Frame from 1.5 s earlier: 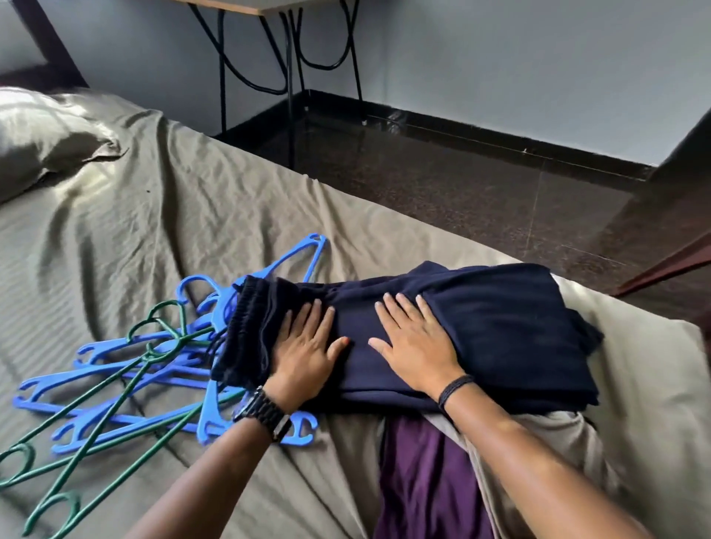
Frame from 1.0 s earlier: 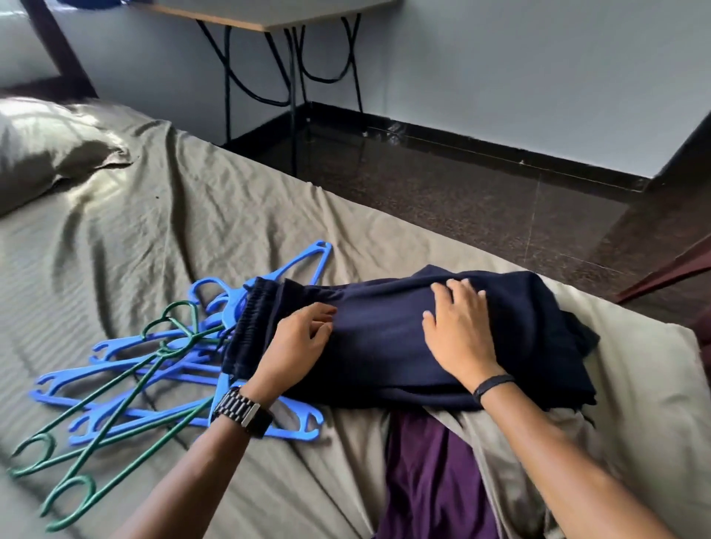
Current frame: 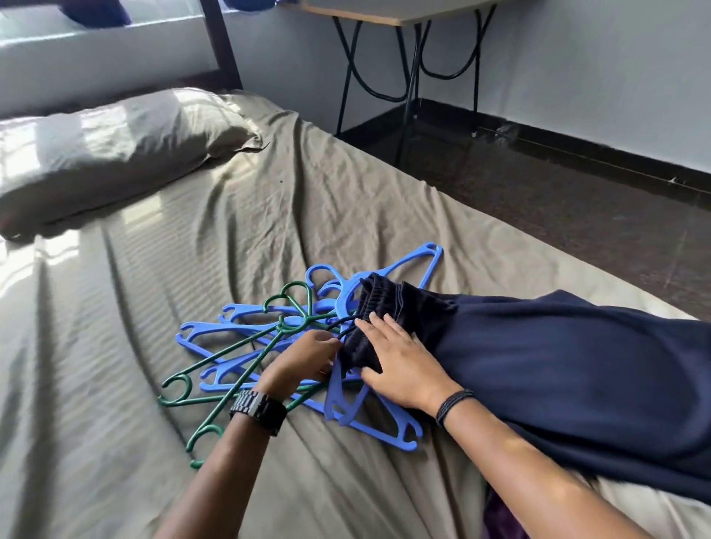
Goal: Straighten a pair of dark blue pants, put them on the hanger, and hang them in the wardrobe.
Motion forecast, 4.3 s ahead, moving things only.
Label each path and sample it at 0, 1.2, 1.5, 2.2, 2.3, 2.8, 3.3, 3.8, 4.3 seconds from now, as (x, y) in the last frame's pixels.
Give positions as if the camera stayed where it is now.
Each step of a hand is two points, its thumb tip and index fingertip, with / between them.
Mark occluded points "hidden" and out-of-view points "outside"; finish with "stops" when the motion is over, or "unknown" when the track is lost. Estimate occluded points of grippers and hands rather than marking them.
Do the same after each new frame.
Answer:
dark blue pants: (544, 372) (619, 405) (541, 386) stops
blue plastic hanger: (351, 300) (276, 280) (254, 307) (239, 301) (233, 295) (234, 298) (247, 244) (461, 234) (648, 365)
green plastic hanger: (272, 356) (272, 356) (272, 356) (276, 329) (278, 323) (308, 348) (334, 346) (356, 363) (356, 363)
left hand: (337, 343)/(335, 353) (240, 297)/(247, 285) (218, 335)/(225, 327) (185, 326)/(196, 315) (179, 320)/(186, 309) (182, 329)/(191, 321) (192, 279)/(204, 268) (390, 283)/(402, 276) (539, 334)/(558, 337)
right hand: (359, 366)/(356, 314) (365, 350)/(354, 313) (306, 370)/(280, 332) (331, 369)/(327, 366) (332, 364)/(329, 361) (368, 358)/(351, 353) (384, 378)/(373, 380) (496, 268)/(489, 276) (686, 361)/outside

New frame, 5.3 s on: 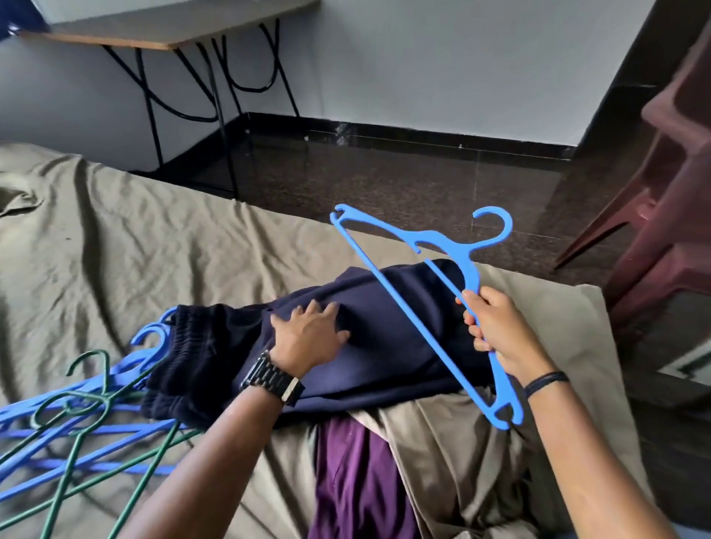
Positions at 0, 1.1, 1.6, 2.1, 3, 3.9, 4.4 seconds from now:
dark blue pants: (328, 345) (326, 348) (306, 352) (297, 341) (303, 348) (304, 344) (296, 341)
blue plastic hanger: (433, 289) (387, 303) (480, 301) (525, 309) (465, 264) (400, 313) (381, 298)
left hand: (344, 330)/(330, 305) (234, 333)/(232, 315) (439, 326)/(428, 305) (475, 318)/(482, 315) (455, 279)/(466, 283) (396, 306)/(398, 306) (372, 301)/(375, 302)
right hand: (465, 293)/(459, 305) (414, 305)/(406, 315) (506, 309)/(495, 316) (548, 317)/(548, 337) (469, 275)/(467, 292) (465, 307)/(461, 319) (426, 274)/(424, 270)

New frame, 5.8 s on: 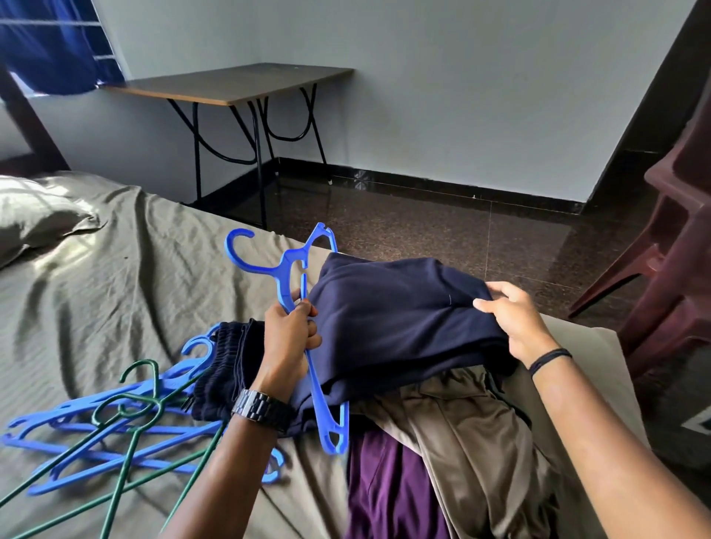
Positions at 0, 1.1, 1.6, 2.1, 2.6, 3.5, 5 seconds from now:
dark blue pants: (367, 322) (370, 278) (410, 324) (581, 334) outside hidden hidden
blue plastic hanger: (311, 311) (359, 195) (438, 220) (707, 175) outside hidden hidden
left hand: (306, 305)/(310, 299) (363, 187)/(364, 182) (458, 196)/(464, 191) outside outside unknown
right hand: (474, 307)/(476, 288) (410, 218)/(402, 224) (455, 244)/(451, 255) outside/(698, 225) outside unknown

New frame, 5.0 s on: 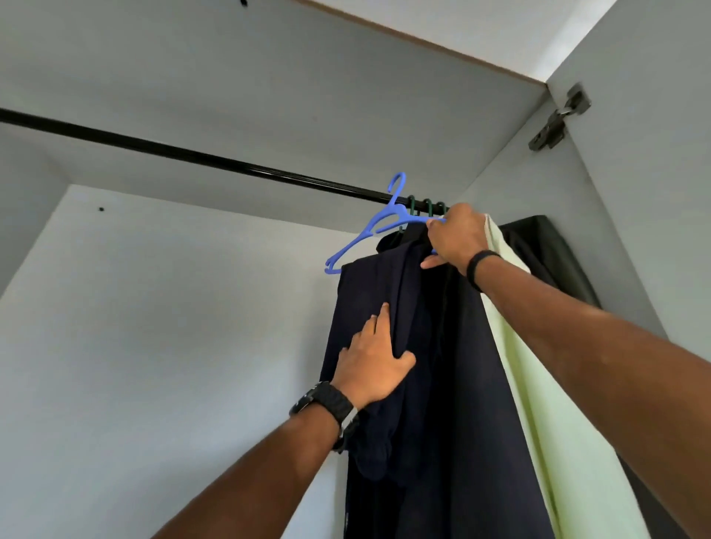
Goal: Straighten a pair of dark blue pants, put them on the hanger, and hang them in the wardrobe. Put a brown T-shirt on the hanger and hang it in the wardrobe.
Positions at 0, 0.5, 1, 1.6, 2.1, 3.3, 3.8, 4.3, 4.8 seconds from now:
dark blue pants: (378, 328) (369, 318) (397, 331) (389, 326) (410, 344) hidden hidden hidden hidden
blue plastic hanger: (387, 231) (375, 237) (398, 247) (405, 243) (405, 243) hidden hidden hidden hidden
left hand: (411, 350)/(386, 299) (373, 330)/(366, 297) (388, 338)/(390, 311) (404, 354)/(405, 313) (395, 476)/(397, 417) unknown
right hand: (436, 220)/(439, 231) (407, 225)/(409, 226) (425, 232)/(424, 236) (427, 319)/(440, 286) (440, 449)/(426, 423) unknown

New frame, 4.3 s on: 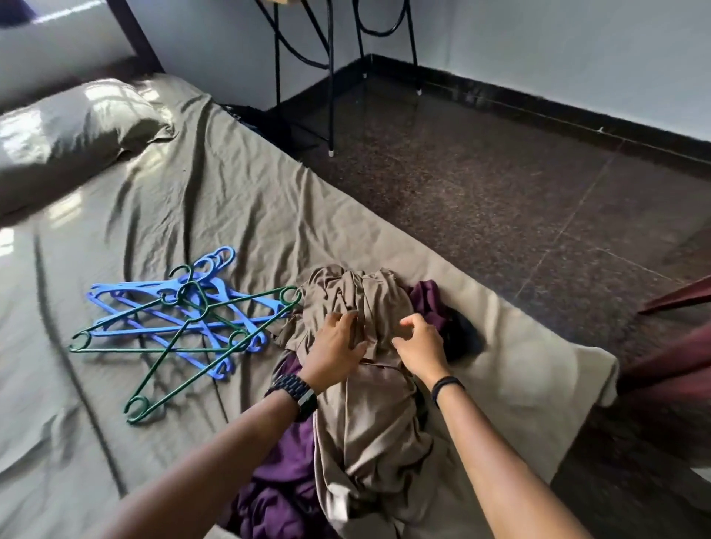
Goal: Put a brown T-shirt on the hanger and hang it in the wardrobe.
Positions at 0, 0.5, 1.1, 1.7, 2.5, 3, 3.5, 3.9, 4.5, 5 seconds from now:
brown T-shirt with orange print: (367, 395) (330, 435) (215, 485) (172, 455) (16, 533) (194, 429) outside (97, 517) hidden (294, 480)
left hand: (366, 344)/(355, 313) (358, 321)/(359, 304) (301, 253)/(316, 266) (211, 123)/(218, 136) outside outside (549, 18)/(516, 73) unknown
right hand: (394, 341)/(399, 325) (412, 315)/(402, 311) (341, 337)/(340, 328) (406, 264)/(391, 284) (171, 164)/(288, 194) (497, 213)/(464, 220) outside (539, 316)/(584, 243) unknown

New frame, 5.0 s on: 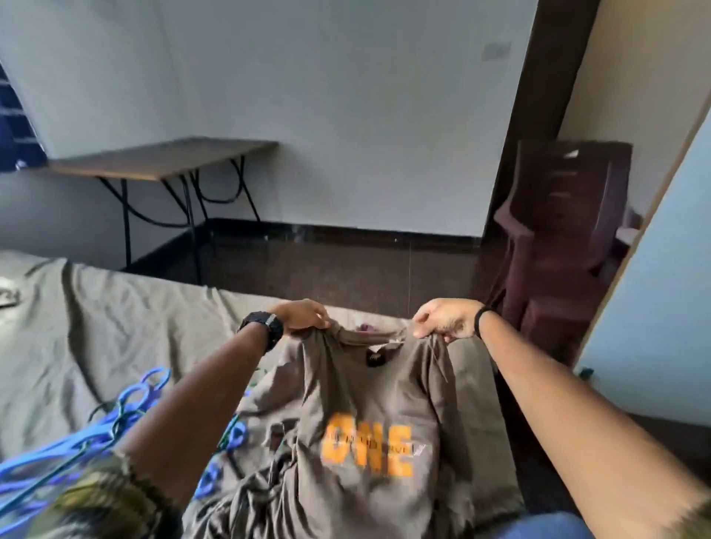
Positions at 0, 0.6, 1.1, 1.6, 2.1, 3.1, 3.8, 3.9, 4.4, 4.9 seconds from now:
green plastic hanger: (150, 445) (150, 445) (150, 445) (188, 438) (279, 323) (396, 341) (412, 327) (411, 324) (407, 321) (350, 319)
brown T-shirt with orange print: (372, 439) (356, 421) (341, 421) (341, 421) (341, 421) (356, 426) (359, 423) (359, 421) (358, 409) (356, 393)
left hand: (324, 324)/(324, 329) (310, 347)/(308, 338) (181, 442)/(169, 428) (173, 426)/(154, 406) (237, 310)/(241, 298) (292, 345)/(296, 348) (318, 332)/(322, 332) (317, 328)/(321, 328) (324, 319)/(329, 316) (329, 303)/(334, 305)
right hand: (419, 340)/(417, 334) (388, 340)/(373, 338) (234, 406)/(211, 391) (239, 382)/(244, 382) (329, 316)/(321, 311) (426, 353)/(423, 342) (445, 328)/(436, 324) (445, 322)/(434, 317) (446, 311)/(438, 309) (372, 311)/(367, 315)

